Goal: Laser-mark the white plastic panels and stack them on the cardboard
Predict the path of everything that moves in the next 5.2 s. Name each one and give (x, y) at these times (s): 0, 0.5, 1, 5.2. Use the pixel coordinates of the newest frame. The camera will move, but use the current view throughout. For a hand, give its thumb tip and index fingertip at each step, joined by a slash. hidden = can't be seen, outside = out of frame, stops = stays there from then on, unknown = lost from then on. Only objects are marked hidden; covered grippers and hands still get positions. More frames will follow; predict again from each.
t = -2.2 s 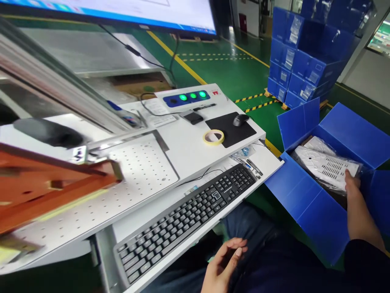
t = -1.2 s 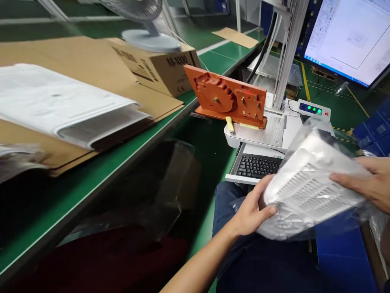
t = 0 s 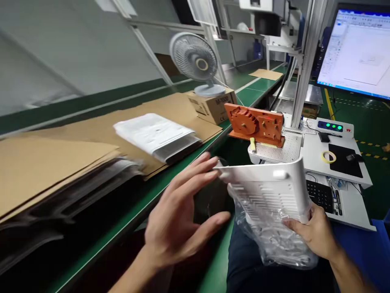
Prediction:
white plastic panel: (271, 208) (257, 204) (229, 168) (250, 123)
clear plastic bag: (274, 224) (293, 223) (341, 201) (295, 170)
left hand: (230, 211)/(217, 176) (212, 190)/(204, 187) (160, 191)/(169, 190) (220, 117)/(213, 112)
right hand: (282, 221)/(286, 207) (307, 234)/(305, 193) (358, 190)/(365, 175) (275, 135)/(280, 138)

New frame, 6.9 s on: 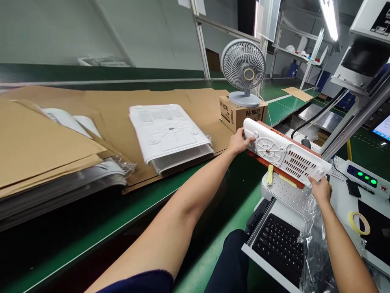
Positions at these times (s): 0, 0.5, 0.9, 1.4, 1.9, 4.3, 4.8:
clear plastic bag: (320, 244) outside outside outside outside outside outside
left hand: (255, 139)/(247, 131) (263, 200)/(262, 194) outside/(310, 280) outside/(317, 284) outside/(339, 291) outside outside
right hand: (310, 177)/(315, 178) (386, 270)/(381, 266) unknown

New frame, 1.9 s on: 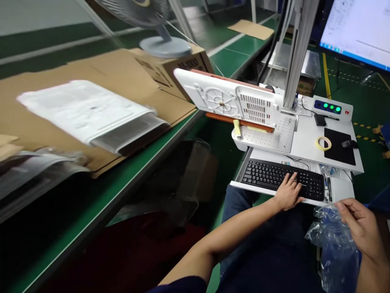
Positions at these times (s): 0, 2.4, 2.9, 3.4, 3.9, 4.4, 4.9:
clear plastic bag: (334, 244) (268, 208) (256, 222) (251, 193) (274, 199) (301, 182) (293, 155)
left hand: (306, 200)/(303, 184) (273, 248)/(263, 188) (262, 215)/(260, 210) (247, 192)/(246, 187) (266, 211)/(268, 200) (217, 171)/(219, 167) (190, 112)/(185, 109)
right hand: (336, 205)/(335, 209) (266, 198)/(264, 194) (256, 215)/(255, 205) (254, 217)/(262, 181) (274, 183)/(277, 182) (295, 159)/(317, 151) (290, 136)/(294, 132)

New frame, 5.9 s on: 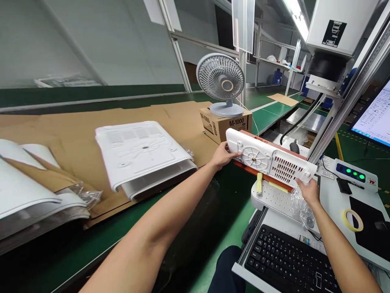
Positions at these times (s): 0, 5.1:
right hand: (297, 178)/(301, 178) outside

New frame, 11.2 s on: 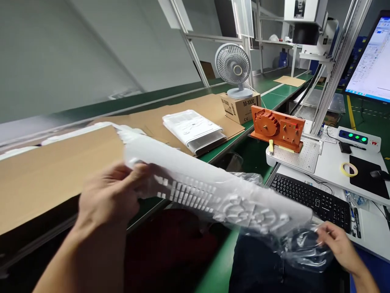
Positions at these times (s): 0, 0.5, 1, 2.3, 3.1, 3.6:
white plastic panel: hidden (254, 142) (283, 98) (269, 158) (274, 130) (276, 128)
clear plastic bag: (268, 221) (291, 220) (332, 216) hidden (315, 178) (311, 176)

